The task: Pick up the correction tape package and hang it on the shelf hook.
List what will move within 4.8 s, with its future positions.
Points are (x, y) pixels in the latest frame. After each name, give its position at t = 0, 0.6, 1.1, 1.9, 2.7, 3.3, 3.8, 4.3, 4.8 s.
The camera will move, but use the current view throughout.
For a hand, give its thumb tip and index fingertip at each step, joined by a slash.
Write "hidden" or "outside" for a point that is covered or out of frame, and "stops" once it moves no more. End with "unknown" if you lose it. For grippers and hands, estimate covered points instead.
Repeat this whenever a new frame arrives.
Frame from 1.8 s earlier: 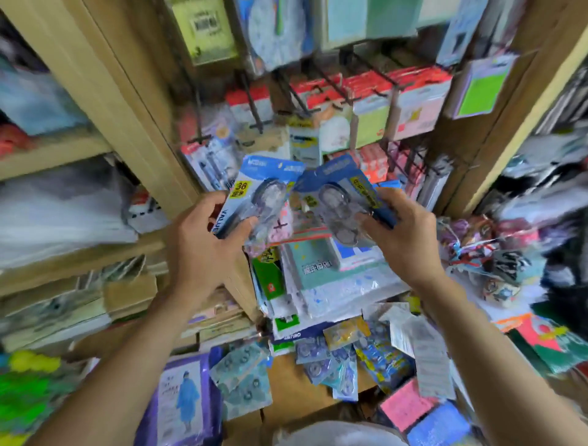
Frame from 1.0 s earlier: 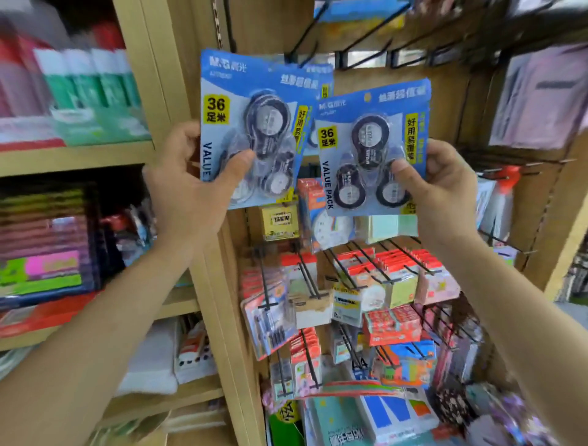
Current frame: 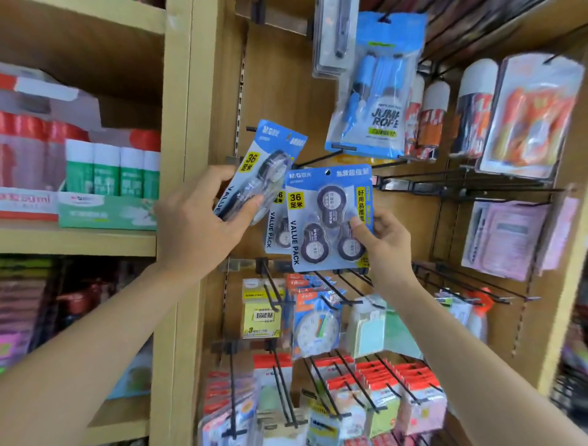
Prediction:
blue correction tape value pack: (329, 218) (329, 220) (314, 216) hidden (269, 214) hidden hidden hidden hidden
blue correction tape value pack: (261, 172) (264, 177) (264, 176) (315, 216) (315, 223) (304, 215) (295, 212) (299, 216) (299, 216)
left hand: (255, 192)/(232, 175) (258, 192)/(237, 175) (258, 193)/(234, 176) (233, 190)/(236, 166) (215, 202)/(218, 168) (212, 210)/(218, 180) (210, 217)/(217, 192) (216, 227)/(219, 198) outside/(223, 443)
right hand: (354, 219)/(354, 214) (352, 216)/(354, 210) (328, 206)/(335, 208) (333, 208)/(331, 196) (327, 210)/(336, 204) (318, 207)/(342, 199) (283, 231)/(295, 190) (287, 237)/(288, 214) (324, 432)/(313, 406)

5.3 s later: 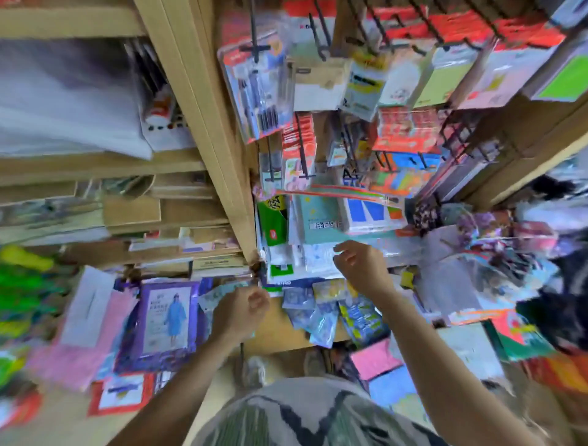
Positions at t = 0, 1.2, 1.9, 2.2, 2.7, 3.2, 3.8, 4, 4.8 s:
blue correction tape value pack: hidden (366, 295) (366, 295) (361, 302) (373, 326) stops
blue correction tape value pack: hidden hidden hidden (369, 282) (369, 282) (374, 290) (377, 289) (374, 291) (364, 297)
left hand: (269, 301)/(270, 304) (348, 322)/(350, 302) (338, 312)/(347, 305) (339, 324)/(342, 311) (347, 312)/(345, 298) (349, 317)/(347, 298) (351, 317)/(352, 302) (337, 322)/(340, 307) (334, 315)/(329, 299)
right hand: (337, 260)/(333, 255) (370, 335)/(372, 336) (364, 318)/(364, 322) (360, 319)/(360, 318) (382, 347)/(381, 346) (380, 350)/(380, 347) (384, 351)/(384, 348) (383, 349)/(382, 346) (379, 347)/(379, 344)

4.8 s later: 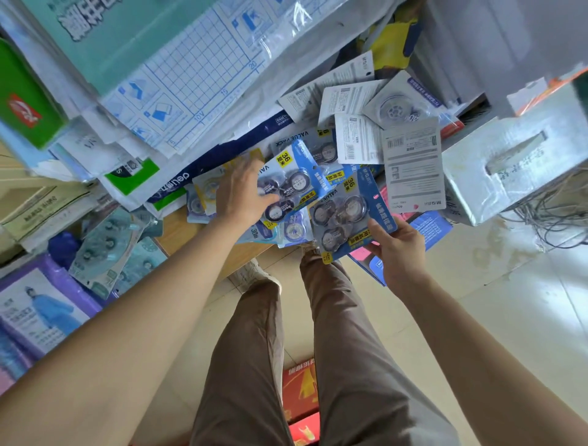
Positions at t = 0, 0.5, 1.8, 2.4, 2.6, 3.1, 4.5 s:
blue correction tape value pack: (349, 214) (375, 204) hidden hidden hidden hidden hidden
blue correction tape value pack: (287, 182) (193, 232) hidden hidden hidden hidden hidden
left hand: (279, 196)/(260, 173) (216, 213)/(192, 185) unknown
right hand: (369, 222)/(367, 218) (408, 229)/(410, 232) unknown

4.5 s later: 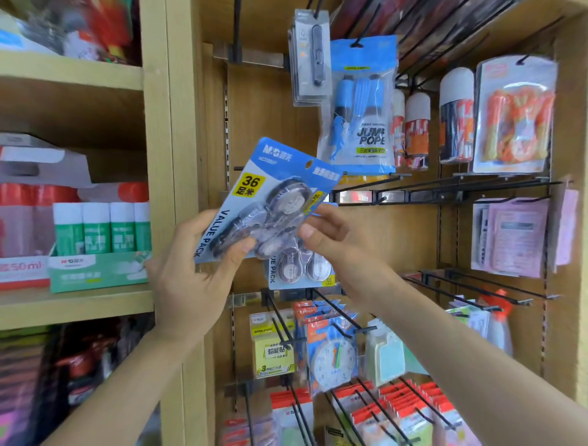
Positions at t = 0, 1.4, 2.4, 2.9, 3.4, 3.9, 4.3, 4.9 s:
blue correction tape value pack: (271, 202) (319, 250) (303, 244) stops
left hand: (246, 236)/(219, 211) (225, 252)/(211, 193) (224, 271)/(222, 268) outside outside unknown
right hand: (299, 231)/(300, 212) (335, 246)/(332, 240) (303, 297)/(298, 288) outside outside outside outside outside

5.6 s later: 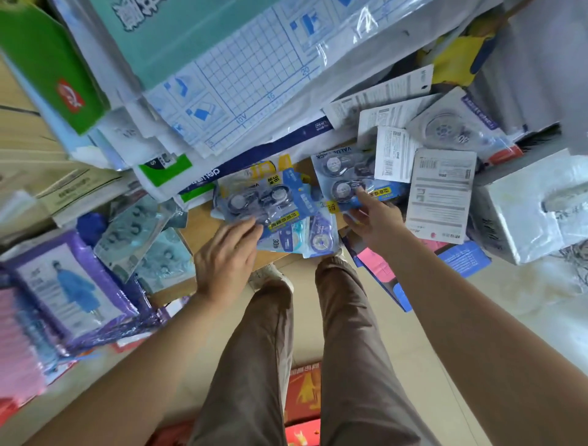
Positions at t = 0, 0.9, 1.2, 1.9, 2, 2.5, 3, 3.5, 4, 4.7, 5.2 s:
blue correction tape value pack: (354, 175) (349, 232) (353, 248) (283, 393) hidden hidden hidden hidden hidden hidden hidden
blue correction tape value pack: (266, 202) (269, 208) (267, 215) outside hidden hidden hidden hidden hidden hidden hidden
left hand: (248, 234)/(258, 226) (266, 222)/(251, 177) (260, 225)/(247, 196) outside outside unknown
right hand: (354, 192)/(357, 196) (365, 251)/(367, 252) (367, 263)/(370, 263) (387, 374)/outside unknown

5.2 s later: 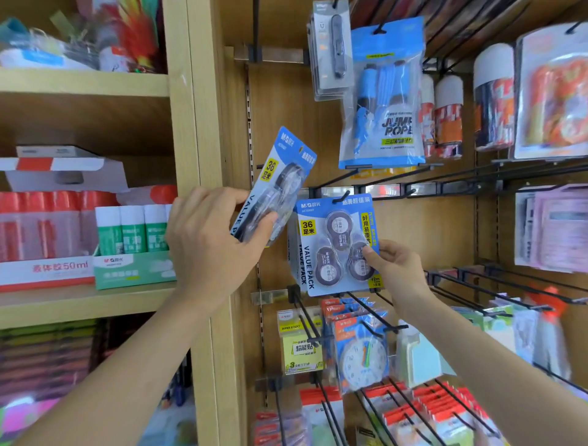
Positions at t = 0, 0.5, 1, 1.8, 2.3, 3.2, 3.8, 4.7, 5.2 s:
blue correction tape value pack: (338, 245) (296, 249) (296, 249) (296, 249) (296, 249) (296, 249) (296, 249) hidden hidden
blue correction tape value pack: (275, 189) (276, 198) (315, 243) (342, 240) (337, 238) (340, 246) (336, 245) hidden hidden
left hand: (268, 207)/(243, 205) (267, 214)/(242, 205) (258, 234)/(249, 213) (226, 251)/(209, 197) (227, 252)/(210, 200) (228, 252)/(212, 201) (228, 253)/(212, 203) outside outside
right hand: (364, 246)/(363, 245) (330, 230)/(336, 220) (348, 233)/(341, 226) (369, 218)/(369, 217) (365, 223)/(368, 224) (332, 254)/(345, 221) (308, 275)/(320, 225) outside outside

